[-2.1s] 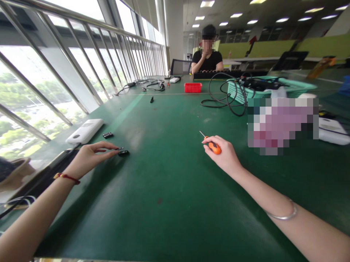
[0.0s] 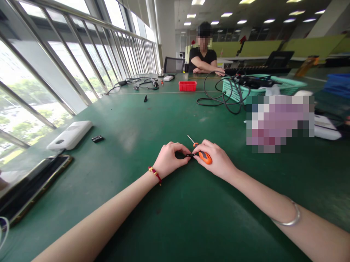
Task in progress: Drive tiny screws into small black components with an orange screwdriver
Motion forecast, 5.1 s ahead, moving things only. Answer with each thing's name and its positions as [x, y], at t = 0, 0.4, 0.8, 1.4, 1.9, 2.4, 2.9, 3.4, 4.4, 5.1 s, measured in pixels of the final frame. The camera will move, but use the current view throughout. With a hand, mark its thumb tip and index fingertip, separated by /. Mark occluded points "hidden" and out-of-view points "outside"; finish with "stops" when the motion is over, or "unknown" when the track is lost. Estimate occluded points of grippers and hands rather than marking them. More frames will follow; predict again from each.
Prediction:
orange screwdriver: [202, 154] [202, 154] [222, 142] [229, 149] [227, 149] [228, 150] [226, 149] [232, 150] [227, 143] [229, 150]
right hand: [197, 157]/[194, 155] [196, 157]/[194, 156] [215, 145]/[215, 136] [220, 147]/[224, 152] [218, 146]/[222, 152] [218, 143]/[223, 132] [217, 145]/[222, 133] [224, 142]/[228, 143] [220, 145]/[227, 132] [216, 148]/[223, 132]

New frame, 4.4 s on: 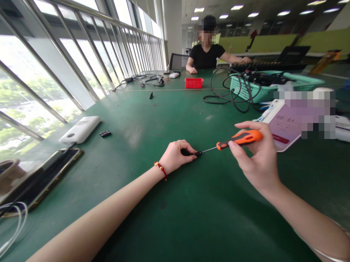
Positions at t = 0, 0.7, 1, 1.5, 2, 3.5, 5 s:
orange screwdriver: [236, 140] [238, 148] [235, 146] [235, 148] [235, 150] [238, 157] [237, 151]
right hand: [229, 142]/[237, 130] [224, 145]/[233, 129] [225, 148]/[232, 130] [224, 148]/[231, 130] [223, 149]/[229, 132] [220, 151]/[224, 141] [222, 150]/[229, 136]

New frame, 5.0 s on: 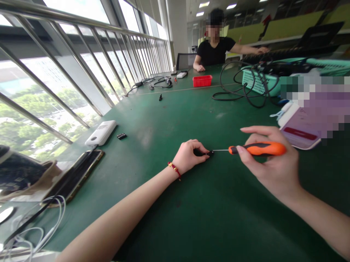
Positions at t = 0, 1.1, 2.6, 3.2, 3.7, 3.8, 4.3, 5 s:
orange screwdriver: [253, 149] [227, 176] [225, 151] [249, 153] [244, 152] [244, 153] [242, 154] [237, 156]
small black component: [210, 153] [206, 149] stops
left hand: [207, 157]/[207, 156] [202, 151]/[203, 151] stops
right hand: [237, 148]/[244, 134] [231, 165]/[221, 167] [221, 152]/[216, 151] [237, 148]/[239, 153] [233, 149]/[235, 153] [233, 148]/[235, 152] [230, 150]/[233, 154] [228, 158]/[233, 144]

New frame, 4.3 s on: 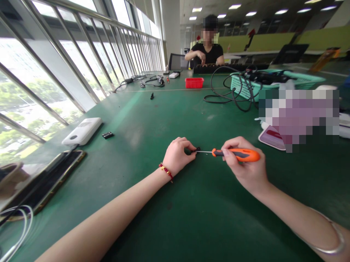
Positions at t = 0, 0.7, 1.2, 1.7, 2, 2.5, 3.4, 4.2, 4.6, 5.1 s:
orange screwdriver: [232, 154] [229, 156] [225, 154] [228, 166] [225, 157] [226, 160] [210, 144] [217, 140] [217, 144] [216, 145]
left hand: [194, 153]/[196, 153] [193, 153]/[195, 153] [193, 153]/[195, 153] [193, 153]/[195, 153] [193, 153]/[195, 152] [193, 152]/[194, 152] [193, 151]/[194, 150] [195, 158]/[195, 156] [194, 160]/[195, 159] [195, 161]/[196, 159]
right hand: [221, 151]/[224, 155] [220, 159]/[224, 145] [216, 162]/[222, 141] [213, 162]/[219, 142] [215, 162]/[218, 144] [214, 163]/[223, 136] [204, 153]/[202, 146] [215, 145]/[210, 143] [211, 151]/[208, 149] [208, 155]/[206, 156]

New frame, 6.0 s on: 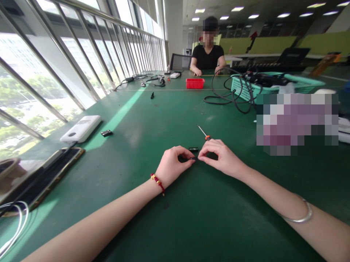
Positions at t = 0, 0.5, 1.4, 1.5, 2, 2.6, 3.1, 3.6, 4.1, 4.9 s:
orange screwdriver: [211, 143] [214, 144] [215, 144] [215, 144] [215, 144] [214, 143] [218, 145] [221, 141] [229, 147] [230, 146]
small black component: [194, 149] [194, 149] [194, 149] [194, 149] [194, 149] [194, 149] [194, 149] [194, 149] [194, 150] [173, 149]
thin black piece: [195, 159] [195, 157] [199, 155] [199, 155] [199, 155] [199, 155] [199, 156] [198, 157] [193, 153] [174, 153]
left hand: [193, 161]/[194, 160] [194, 160]/[194, 159] [197, 158]/[197, 157] [197, 158]/[197, 156] [197, 158]/[197, 156] [198, 158]/[198, 157] [199, 158]/[198, 157] [199, 160]/[198, 158] [192, 155]/[191, 154] [172, 155]/[172, 154]
right hand: [199, 157]/[201, 160] [200, 157]/[201, 160] [201, 154]/[201, 155] [202, 154]/[201, 155] [202, 154]/[203, 155] [201, 156]/[202, 154] [202, 158]/[202, 156] [203, 158]/[202, 157] [222, 136]/[218, 137] [222, 136]/[221, 141]

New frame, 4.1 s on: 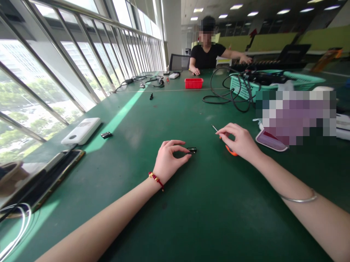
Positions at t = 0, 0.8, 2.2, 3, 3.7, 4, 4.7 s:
orange screwdriver: [227, 146] [228, 146] hidden [228, 147] [226, 144] [217, 144] [210, 145]
small black component: [192, 150] [172, 150] [113, 152] [114, 153] [144, 157] [187, 153] [198, 150]
thin black piece: [191, 153] [172, 154] hidden hidden hidden hidden hidden
left hand: [190, 155]/[190, 155] [171, 155]/[170, 155] [111, 156]/[109, 153] [110, 157]/[109, 151] [142, 160]/[143, 159] [185, 154]/[187, 155] [195, 153]/[200, 152]

